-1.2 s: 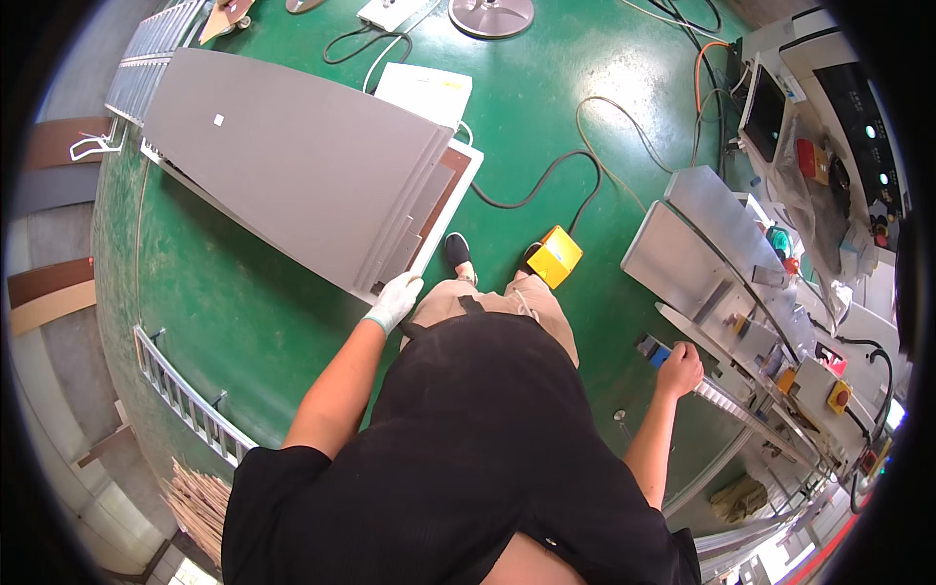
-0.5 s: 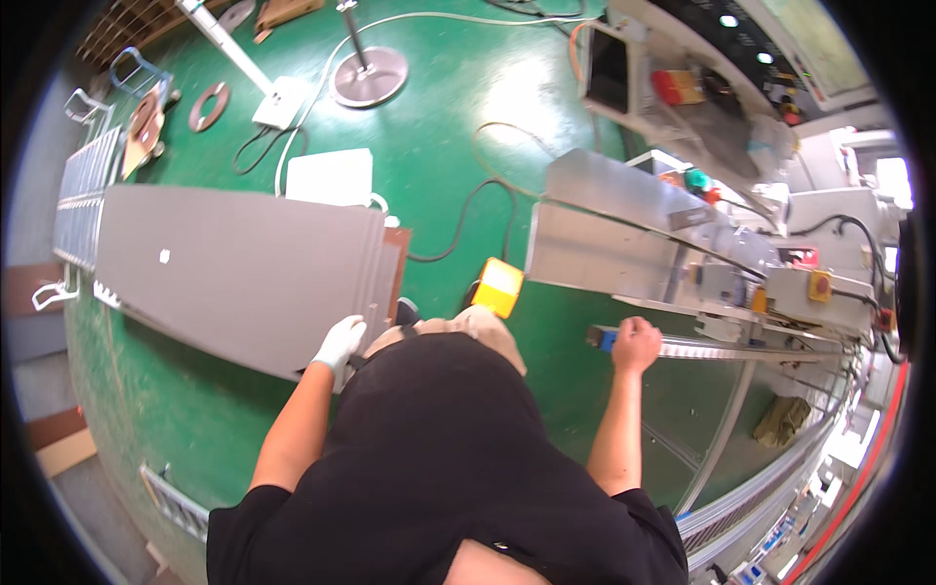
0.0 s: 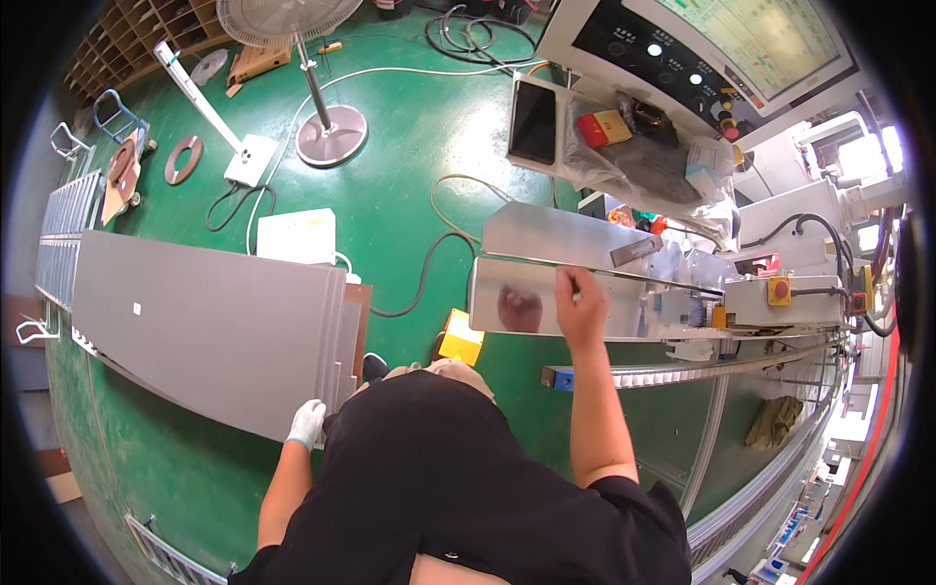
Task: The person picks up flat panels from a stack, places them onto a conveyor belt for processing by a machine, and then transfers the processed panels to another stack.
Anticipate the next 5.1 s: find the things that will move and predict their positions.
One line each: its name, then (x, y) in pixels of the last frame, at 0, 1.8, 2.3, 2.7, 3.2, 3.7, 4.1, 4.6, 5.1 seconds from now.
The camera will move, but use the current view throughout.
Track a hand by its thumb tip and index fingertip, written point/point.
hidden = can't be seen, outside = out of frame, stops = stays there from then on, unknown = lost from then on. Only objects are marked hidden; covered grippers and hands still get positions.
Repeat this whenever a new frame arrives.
black earbud charging case: hidden (402, 335) (390, 362) (377, 361) (367, 364) (380, 368) (379, 367) (381, 355) (427, 284)
right hand: (564, 275)/(564, 272) (399, 349)/(389, 315) (384, 348)/(373, 345) (372, 362)/(372, 351) (383, 380)/(364, 367) (387, 370)/(376, 353) (384, 375)/(376, 362) (390, 377)/(373, 330) (428, 304)/(429, 264)

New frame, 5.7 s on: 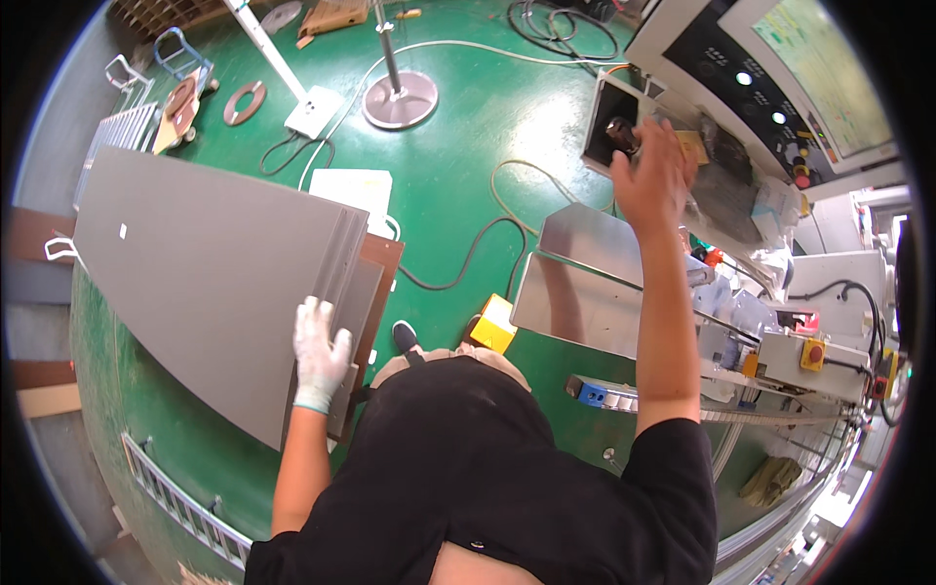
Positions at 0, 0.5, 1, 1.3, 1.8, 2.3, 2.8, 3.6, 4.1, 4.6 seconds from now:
large gray panel with white label: (212, 278) (212, 278) (212, 278) (212, 278) (257, 338) (220, 335) (299, 388) (474, 423) (525, 436) (534, 412)
left hand: (344, 335)/(324, 308) (303, 349)/(270, 330) (293, 353)/(276, 327) (265, 448)/(257, 442) (241, 427)/(255, 422) (283, 462)/(293, 454) (344, 494)/(371, 470) (311, 471)/(331, 455) (314, 468)/(338, 461) (319, 454)/(343, 448)
right hand: (623, 163)/(640, 138) (526, 281)/(530, 252) (549, 261)/(546, 243) (566, 250)/(566, 233) (575, 238)/(574, 221) (542, 263)/(546, 246) (408, 477)/(399, 464) (648, 474)/(641, 479) (677, 472)/(662, 474) (676, 472)/(661, 475)

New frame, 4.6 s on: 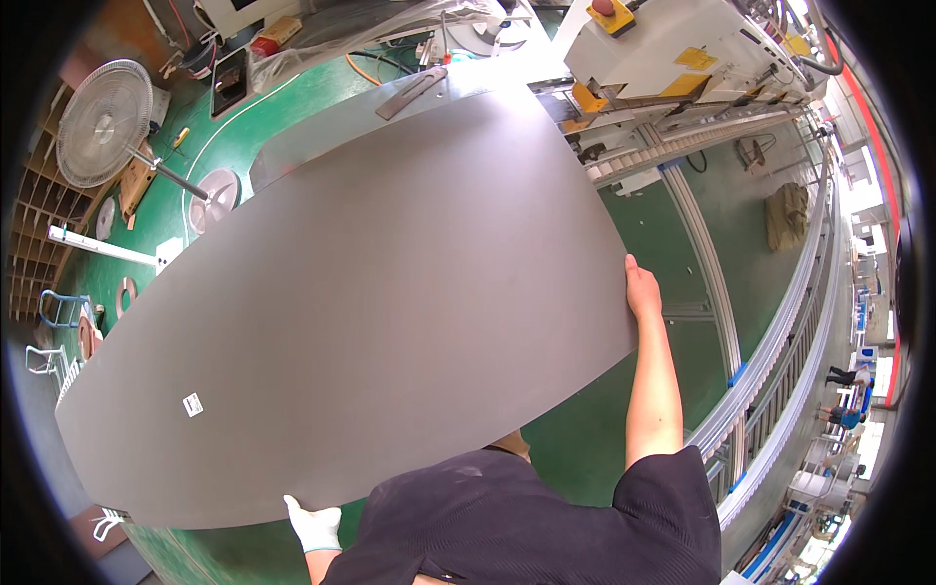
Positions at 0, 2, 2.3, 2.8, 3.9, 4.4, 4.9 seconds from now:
large gray panel with white label: (366, 314) (504, 262) (539, 258) (587, 228) (523, 250) (547, 240) (597, 217)
left hand: (284, 495)/(303, 478) (455, 450)/(492, 439) (435, 445)/(461, 436) (431, 439)/(426, 435) (445, 464)/(448, 472) (421, 459)/(431, 436) (454, 249)/(448, 214)
right hand: (629, 255)/(626, 274) (666, 215)/(675, 203) (672, 237)/(682, 229) (666, 265)/(679, 254) (670, 294)/(648, 281) (665, 300)/(639, 285) (613, 346)/(581, 330)

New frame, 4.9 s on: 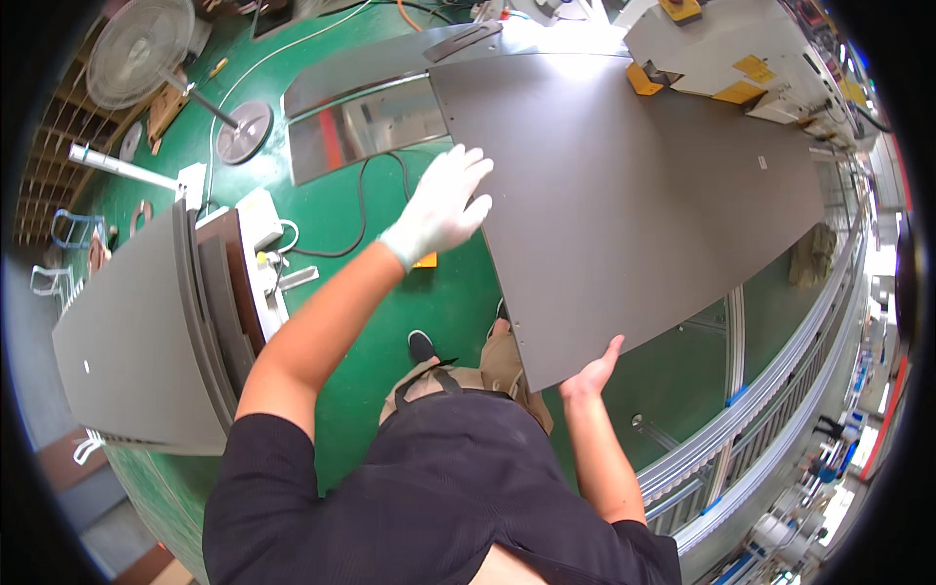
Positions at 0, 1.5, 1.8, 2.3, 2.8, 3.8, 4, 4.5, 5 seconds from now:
large gray panel with white label: (636, 197) (757, 164) (788, 156) (833, 201) stops
large gray panel with white label: (132, 344) hidden hidden hidden hidden (117, 459) (121, 469) (132, 470) (135, 453)
left hand: (482, 202)/(482, 165) (532, 104)/(531, 70) (507, 97)/(509, 66) (490, 80)/(481, 59) (333, 192)/(320, 174) (236, 418)/(223, 435) (240, 421)/(222, 438) (213, 433)/(231, 428) (273, 472)/(287, 464)
right hand: (625, 336)/(595, 313) (745, 286)/(730, 284) (720, 262)/(721, 274) (589, 325)/(584, 331) (572, 325)/(570, 330) (503, 329)/(504, 328) (491, 321)/(492, 318) (522, 366)/(527, 362) (398, 369)/(399, 359)

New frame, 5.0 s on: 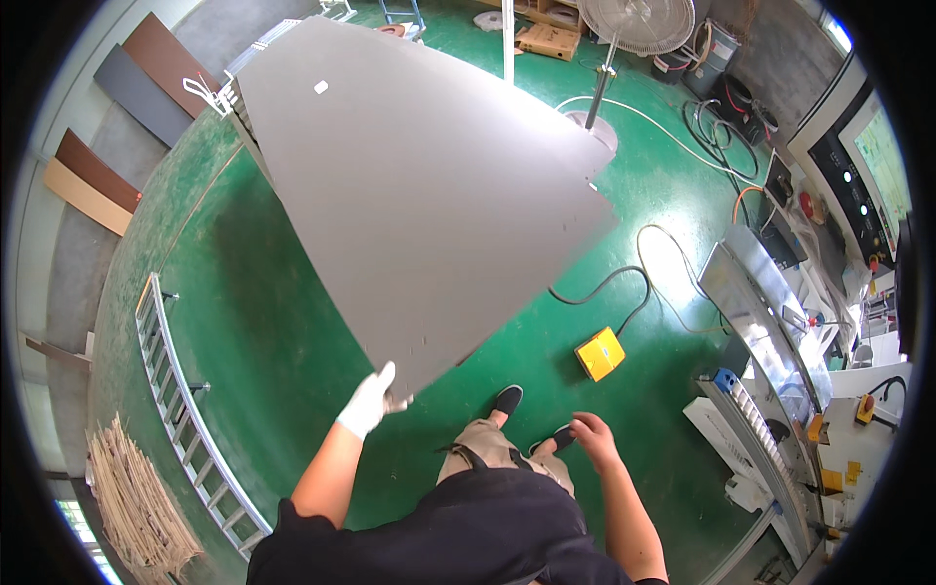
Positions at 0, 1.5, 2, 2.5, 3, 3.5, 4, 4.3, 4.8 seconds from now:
large gray panel with white label: (417, 205) (648, 386) (677, 376) (681, 390) (693, 399) (712, 420) (708, 404) (718, 420) (703, 428)
left hand: (391, 363)/(407, 371) (428, 332)/(454, 340) (448, 335)/(470, 346) (478, 357)/(466, 334) (505, 378)/(487, 351) (544, 404)/(548, 406) (619, 466)/(638, 484) (603, 474)/(611, 490) (576, 462)/(583, 483)
right hand: (573, 425)/(572, 418) (724, 529)/(707, 536) (742, 520)/(724, 526) (747, 519)/(728, 525) (752, 526)/(732, 533) (758, 536)/(743, 543) (754, 538)/(758, 541) (735, 548)/(742, 551) (718, 564)/(716, 548)

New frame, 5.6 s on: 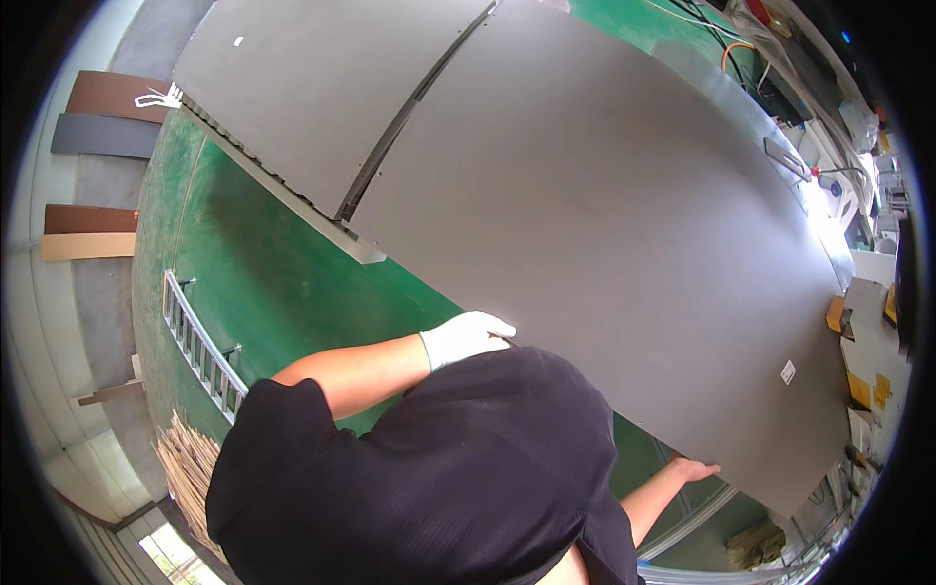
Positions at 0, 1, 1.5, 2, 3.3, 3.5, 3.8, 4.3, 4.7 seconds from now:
large gray panel with white label: (614, 241) (695, 330) (770, 354) (803, 366) (828, 461) stops
left hand: (502, 332)/(508, 338) (527, 229)/(533, 232) (730, 240)/(748, 208) (769, 255)/(786, 230) (724, 317)/(742, 290) (636, 304)/(656, 273) (377, 154)/(351, 139) (311, 182)/(298, 190) (306, 191)/(317, 207)
right hand: (716, 465)/(716, 439) (677, 428)/(676, 392) (637, 407)/(627, 383) (681, 449)/(676, 418) (711, 412)/(707, 408) (695, 320)/(694, 321) (724, 235)/(722, 250) (734, 247)/(728, 263) (738, 252)/(732, 265)

